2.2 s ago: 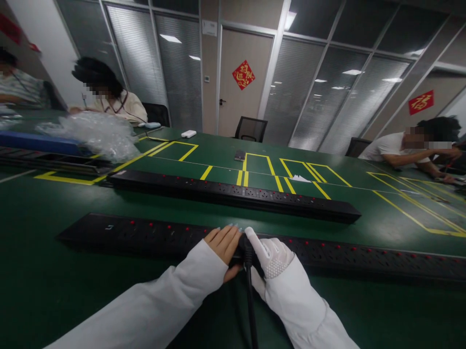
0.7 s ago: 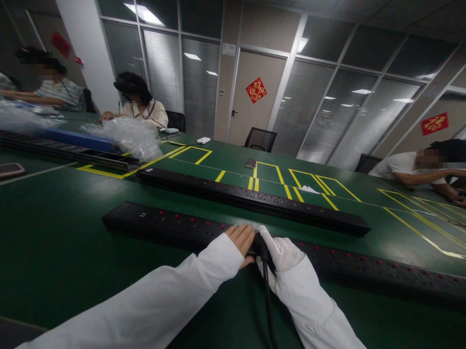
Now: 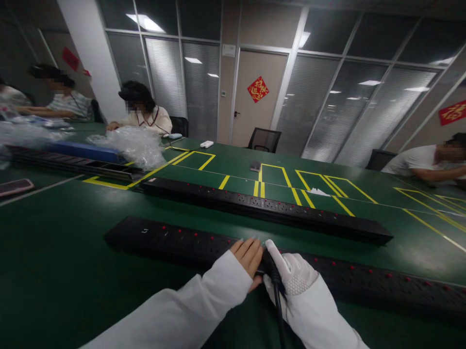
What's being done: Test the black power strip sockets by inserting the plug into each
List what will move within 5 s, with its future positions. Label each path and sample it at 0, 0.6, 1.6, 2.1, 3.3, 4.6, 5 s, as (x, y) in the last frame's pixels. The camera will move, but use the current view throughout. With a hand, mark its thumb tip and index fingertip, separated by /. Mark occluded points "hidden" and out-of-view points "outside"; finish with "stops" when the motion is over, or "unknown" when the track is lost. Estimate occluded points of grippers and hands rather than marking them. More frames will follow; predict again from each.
black plug with power cord: (268, 261) (270, 263) (271, 263) (303, 255) (290, 267) (267, 273) (270, 273)
left hand: (262, 275)/(263, 247) (260, 274)/(262, 247) (272, 274)/(263, 242) (275, 276)/(273, 244) (271, 276)/(270, 246) (257, 266)/(260, 242) (253, 265)/(259, 242)
right hand: (270, 276)/(270, 242) (269, 269)/(266, 244) (273, 264)/(267, 244) (307, 257)/(300, 237) (297, 274)/(289, 250) (279, 287)/(276, 254) (278, 294)/(277, 255)

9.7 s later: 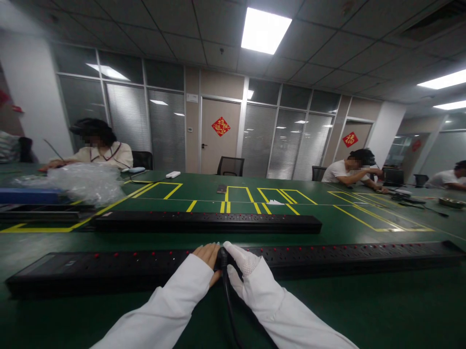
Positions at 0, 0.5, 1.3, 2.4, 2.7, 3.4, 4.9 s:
left hand: (213, 265)/(220, 246) (214, 265)/(219, 246) (212, 267)/(218, 245) (218, 268)/(220, 245) (217, 269)/(220, 245) (218, 268)/(221, 246) (220, 272)/(219, 246)
right hand: (232, 268)/(226, 245) (232, 268)/(225, 244) (229, 264)/(219, 241) (229, 267)/(225, 240) (230, 266)/(226, 241) (228, 265)/(226, 244) (219, 260)/(221, 247)

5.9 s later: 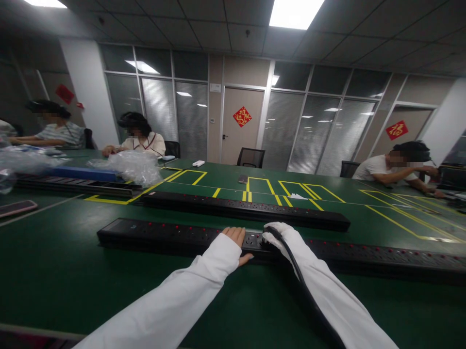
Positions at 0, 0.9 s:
right hand: (266, 232)/(265, 227) (259, 240)/(262, 235)

